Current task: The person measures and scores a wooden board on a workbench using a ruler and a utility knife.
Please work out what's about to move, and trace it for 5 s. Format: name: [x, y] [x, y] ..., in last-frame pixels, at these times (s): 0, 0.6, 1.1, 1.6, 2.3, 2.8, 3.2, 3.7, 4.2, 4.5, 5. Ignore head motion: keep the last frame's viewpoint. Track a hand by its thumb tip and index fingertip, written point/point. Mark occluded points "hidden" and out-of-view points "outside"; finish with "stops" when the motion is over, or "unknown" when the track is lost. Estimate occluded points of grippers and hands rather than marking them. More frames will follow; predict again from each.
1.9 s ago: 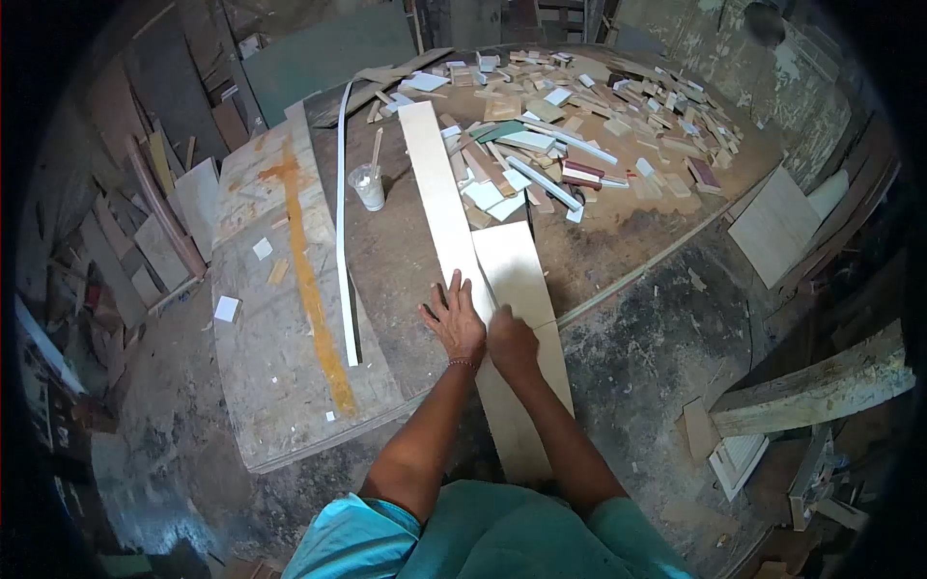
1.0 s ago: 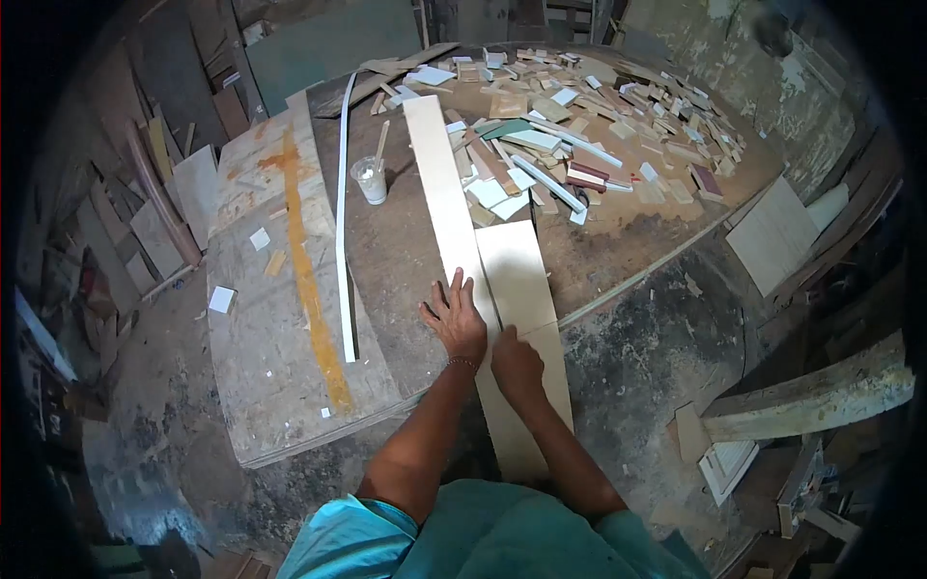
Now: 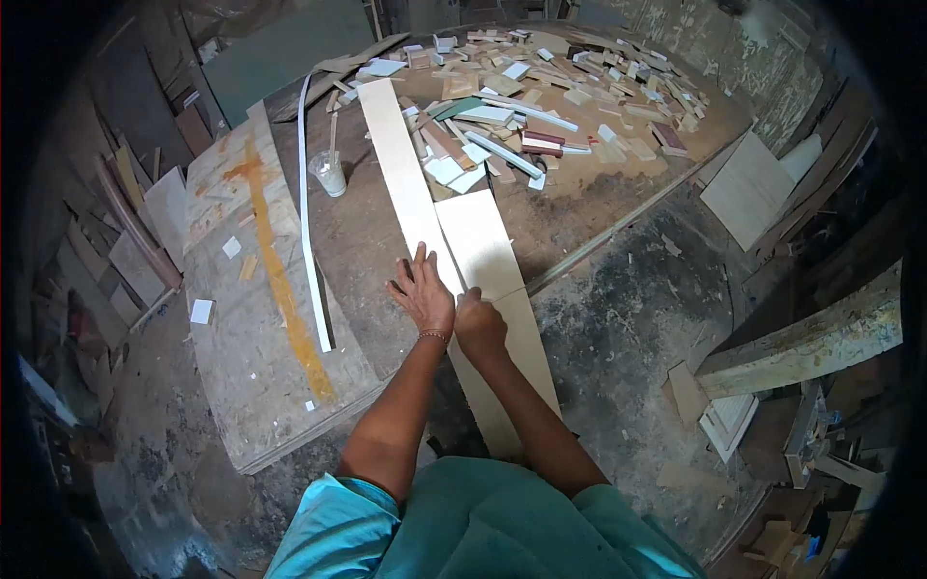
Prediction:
utility knife: [463, 284] [460, 266] [452, 261] [456, 271] [448, 243] [449, 246] [454, 259] [467, 282] [468, 286] [464, 279] [446, 251]
right hand: [459, 300]/[472, 305] [459, 287]/[471, 283] [456, 274]/[467, 276] [463, 290]/[475, 292] [451, 256]/[462, 260] [452, 260]/[462, 262] [457, 277]/[470, 282] [471, 293]/[481, 293] [472, 299]/[483, 297] [467, 299]/[480, 301] [456, 274]/[466, 264]

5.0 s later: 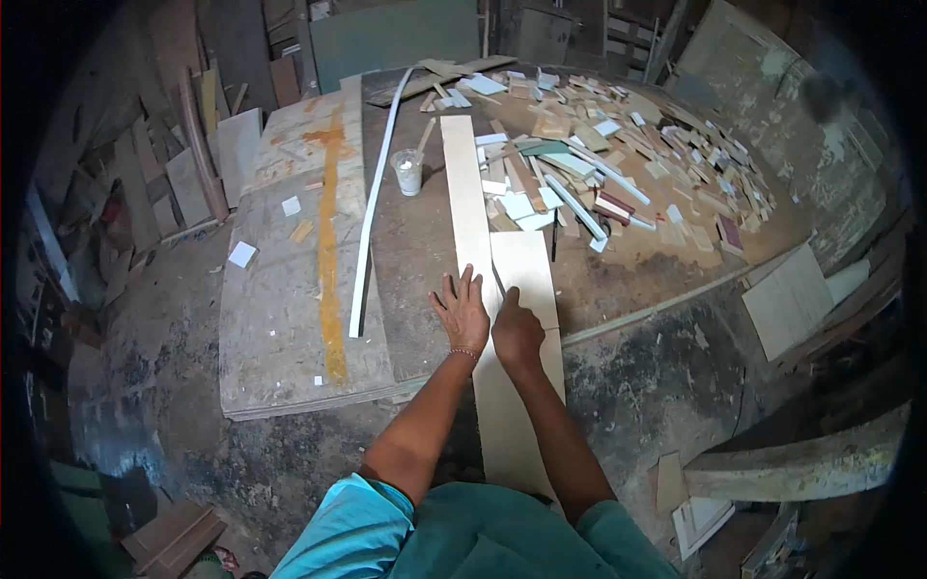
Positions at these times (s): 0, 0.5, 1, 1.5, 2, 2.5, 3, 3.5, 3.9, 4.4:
utility knife: [500, 285] [504, 306] [504, 291] [506, 288] [508, 293] [512, 298] [506, 273] [507, 277] [506, 267] [504, 262]
right hand: [502, 309]/[514, 303] [509, 330]/[513, 322] [503, 311]/[509, 302] [506, 320]/[512, 313] [510, 322]/[517, 313] [513, 329]/[518, 322] [506, 304]/[512, 301] [508, 303]/[514, 298] [507, 291]/[511, 283] [502, 288]/[510, 279]

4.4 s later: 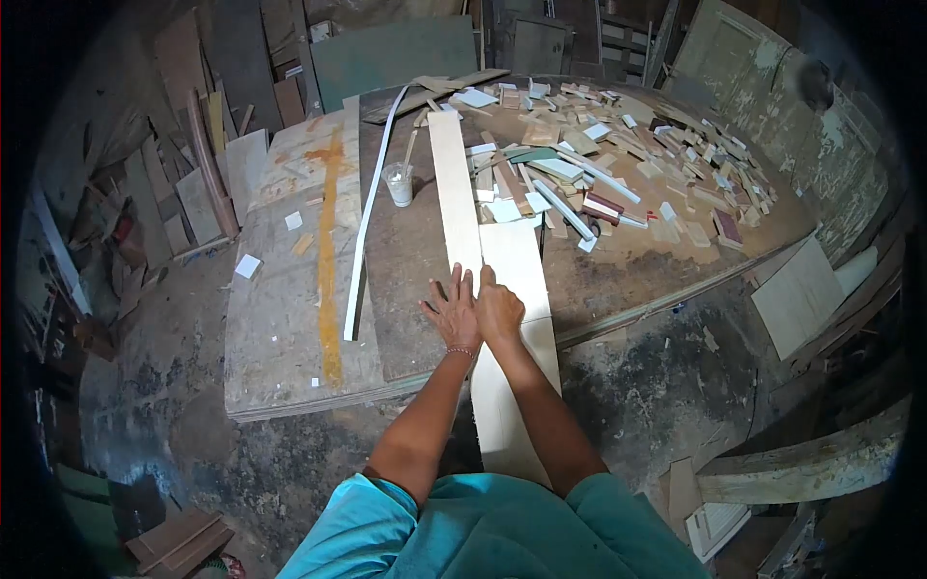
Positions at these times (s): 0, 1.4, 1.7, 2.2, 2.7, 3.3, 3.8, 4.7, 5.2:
utility knife: [484, 262] [487, 279] [489, 287] [490, 287] [492, 283] [482, 258] [493, 291] [486, 269] [494, 289]
right hand: [482, 287]/[490, 278] [490, 308]/[494, 301] [492, 320]/[498, 312] [499, 316]/[502, 312] [501, 312]/[506, 306] [482, 271]/[491, 270] [501, 315]/[508, 311] [488, 289]/[496, 289] [495, 304]/[504, 307]

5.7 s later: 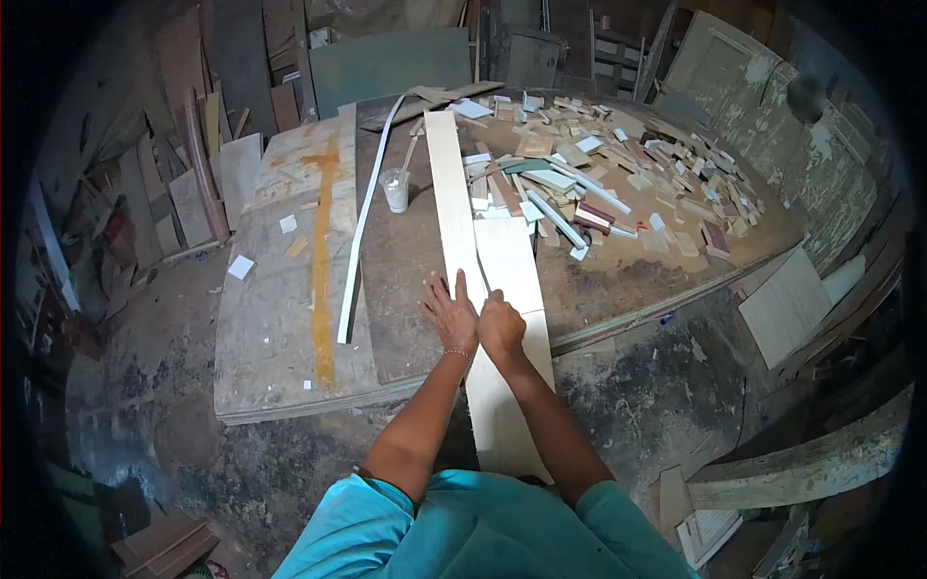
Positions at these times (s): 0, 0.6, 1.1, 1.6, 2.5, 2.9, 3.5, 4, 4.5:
utility knife: [487, 284] [489, 300] [492, 310] [488, 295] [489, 291] [493, 313] [494, 309] [486, 274] [484, 273]
right hand: [488, 304]/[497, 305] [489, 317]/[498, 316] [492, 331]/[499, 332] [488, 317]/[496, 317] [488, 302]/[494, 305] [494, 335]/[502, 335] [495, 328]/[501, 330] [486, 291]/[492, 293] [480, 287]/[489, 288]

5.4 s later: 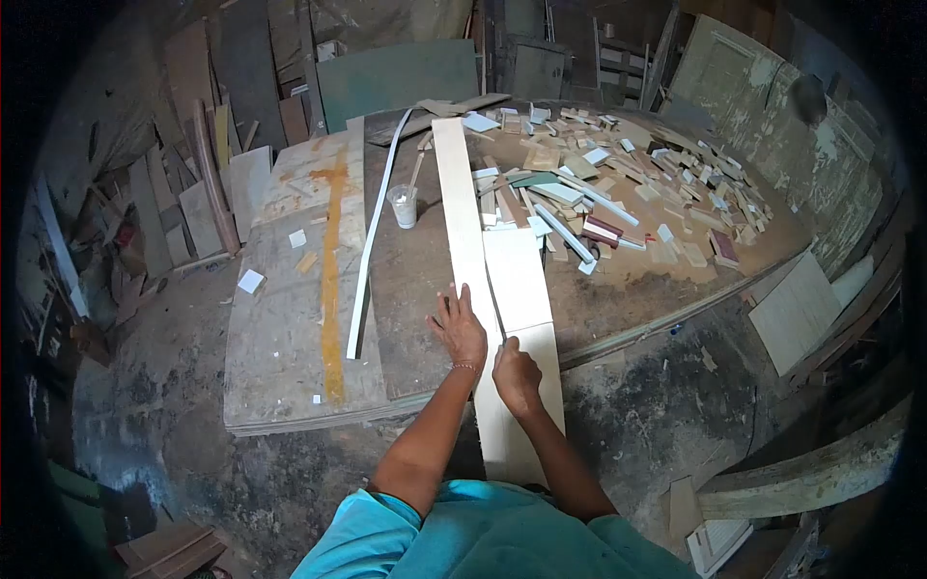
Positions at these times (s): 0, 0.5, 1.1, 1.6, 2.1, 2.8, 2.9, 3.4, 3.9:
utility knife: [503, 331] [503, 323] [493, 290] [493, 298] [492, 300] [498, 288] [500, 290] [493, 291] [482, 270]
long notched pale plywood board: [494, 287] [494, 287] [494, 287] [494, 287] [492, 303] [495, 305] [497, 307] [488, 307] [485, 302]
left hand: [467, 313]/[463, 287] [467, 312]/[463, 287] [465, 312]/[462, 288] [470, 306]/[462, 286] [469, 312]/[464, 295] [476, 302]/[456, 289] [479, 308]/[462, 304] [464, 313]/[451, 320] [463, 309]/[455, 322]
right hand: [503, 352]/[509, 354] [505, 345]/[510, 345] [495, 307]/[502, 308] [490, 316]/[500, 318] [491, 312]/[501, 317] [505, 304]/[512, 306] [508, 307]/[514, 310] [505, 307]/[509, 308] [487, 282]/[489, 286]

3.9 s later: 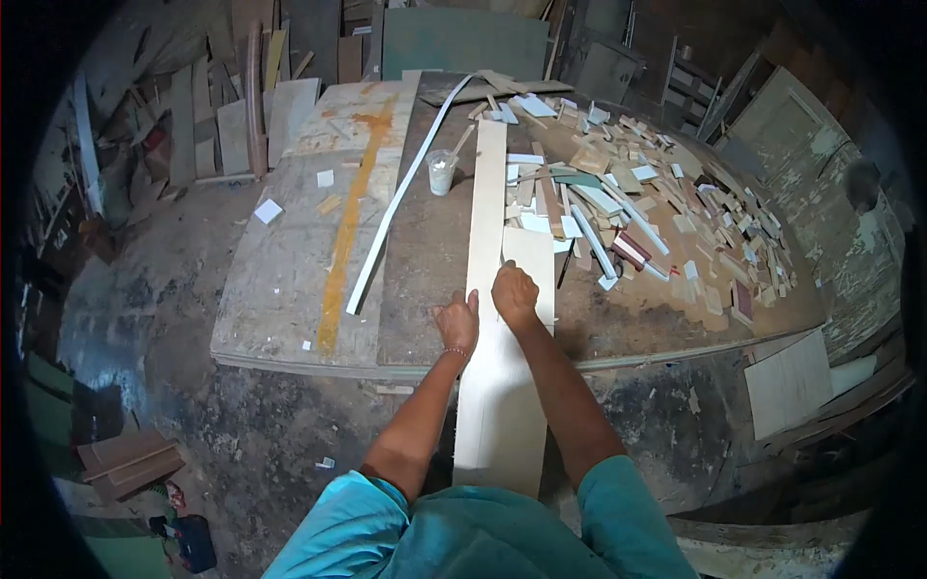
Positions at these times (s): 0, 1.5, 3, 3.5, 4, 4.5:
utility knife: [504, 259] [500, 301] [503, 281] [501, 272] [516, 260] [524, 254]
long notched pale plywood board: [498, 292] [500, 291] [502, 284] [501, 282] [513, 277] [518, 271]
left hand: [475, 293]/[463, 303] [474, 289]/[463, 300] [473, 285]/[464, 300] [472, 282]/[463, 297] [485, 278]/[477, 290] [491, 273]/[480, 286]
right hand: [506, 273]/[506, 277] [501, 319]/[505, 324] [500, 301]/[506, 303] [498, 288]/[503, 291] [510, 283]/[515, 286] [520, 270]/[525, 274]

